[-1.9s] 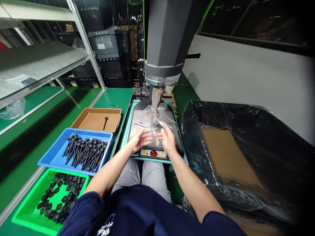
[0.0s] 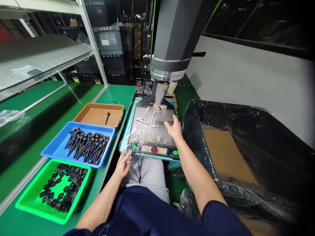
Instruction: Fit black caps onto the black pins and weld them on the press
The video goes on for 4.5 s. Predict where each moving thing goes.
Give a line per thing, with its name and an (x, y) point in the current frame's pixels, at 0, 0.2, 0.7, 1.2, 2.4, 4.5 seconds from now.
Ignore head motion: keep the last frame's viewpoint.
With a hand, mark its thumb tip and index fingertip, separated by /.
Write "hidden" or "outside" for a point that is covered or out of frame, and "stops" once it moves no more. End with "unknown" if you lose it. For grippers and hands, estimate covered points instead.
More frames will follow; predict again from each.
clear plastic film: (143, 131) (144, 135) (154, 118) (153, 109) (153, 111) (152, 106)
left hand: (130, 155)/(126, 151) (132, 155)/(127, 147) (128, 118)/(119, 110) (139, 92)/(133, 79) (140, 111)/(138, 112) (109, 110)/(107, 108)
right hand: (165, 123)/(169, 116) (158, 120)/(160, 117) (180, 115)/(183, 117) (170, 119)/(173, 122) (178, 107)/(176, 106) (165, 135)/(164, 136)

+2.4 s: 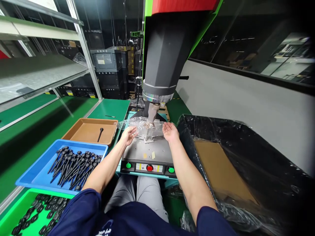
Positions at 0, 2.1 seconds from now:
left hand: (134, 128)/(132, 128) (102, 127)/(101, 125)
right hand: (170, 123)/(169, 123) (160, 153)/(158, 153)

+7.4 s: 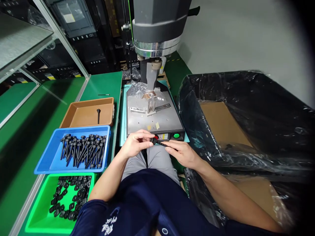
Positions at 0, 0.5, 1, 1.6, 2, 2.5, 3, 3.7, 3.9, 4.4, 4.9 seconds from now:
black pin: (161, 144) (157, 144) (160, 147) (161, 146) (160, 147) (160, 153) (170, 138) (153, 113) (154, 105) (153, 98) (151, 98)
left hand: (153, 146)/(154, 137) (152, 144)/(152, 137) (155, 145)/(155, 139) (157, 145)/(160, 137) (156, 145)/(159, 137) (156, 145)/(160, 137) (157, 135)/(156, 125) (145, 104)/(144, 99) (147, 103)/(147, 99) (155, 105)/(150, 97) (153, 106)/(148, 98)
right hand: (165, 148)/(159, 143) (162, 149)/(155, 150) (163, 151)/(155, 152) (163, 152)/(156, 150) (163, 151)/(156, 151) (158, 150)/(153, 153) (168, 129)/(166, 128) (153, 107)/(152, 104) (152, 105)/(151, 101) (150, 97)/(150, 94) (150, 95)/(148, 96)

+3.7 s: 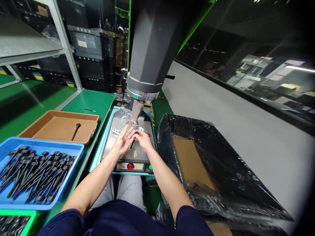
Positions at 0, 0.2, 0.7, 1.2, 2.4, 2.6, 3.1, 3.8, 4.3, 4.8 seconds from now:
black pin: (133, 140) (135, 134) (137, 126) stops
left hand: (128, 130)/(129, 125) (130, 130)/(131, 126) (137, 133)/(134, 124) (135, 134)/(133, 125) (138, 133)/(137, 130) (137, 131)/(134, 132) (140, 135)/(141, 125) (137, 135)/(138, 125) stops
right hand: (135, 134)/(135, 131) (135, 132)/(135, 128) (135, 125)/(136, 122) (135, 123)/(134, 123) (143, 121)/(146, 119) (144, 121)/(147, 119) (143, 121)/(147, 119) (151, 126)/(152, 127) (151, 140)/(153, 138) (154, 146)/(156, 143)

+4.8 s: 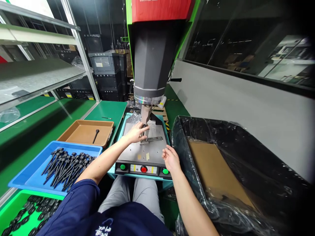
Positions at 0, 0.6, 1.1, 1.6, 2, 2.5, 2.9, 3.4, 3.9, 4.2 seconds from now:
left hand: (147, 137)/(149, 127) (120, 164)/(115, 154) (122, 167)/(119, 159) (121, 167)/(118, 159) (122, 168)/(119, 158) (122, 169)/(118, 158) (123, 169)/(118, 159) (126, 163)/(126, 154) (145, 138)/(138, 126) (144, 136)/(141, 126)
right hand: (165, 148)/(167, 145) (174, 167)/(176, 164) (167, 173)/(173, 168) stops

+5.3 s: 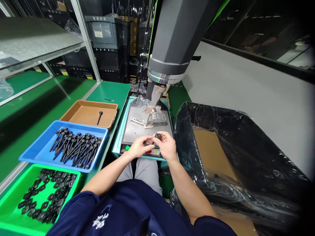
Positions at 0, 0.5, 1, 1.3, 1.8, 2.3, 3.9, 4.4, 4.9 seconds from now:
black pin: (157, 138) (146, 138) (128, 145) (78, 153) hidden hidden hidden hidden hidden
black cap: (158, 136) (144, 132) (126, 136) hidden hidden hidden hidden hidden hidden
black cap: hidden hidden hidden hidden hidden hidden (55, 197) (59, 179) hidden
left hand: (154, 145)/(154, 140) (147, 143)/(146, 142) (129, 150)/(130, 148) (81, 153)/(82, 150) (73, 155)/(77, 153) (80, 151)/(80, 150) (66, 194)/(63, 196) (72, 174)/(69, 170) (113, 142)/(112, 142)
right hand: (153, 138)/(157, 134) (149, 143)/(149, 136) (132, 157)/(133, 155) (134, 157)/(134, 156) (137, 159)/(138, 158) (137, 160)/(137, 159) unknown

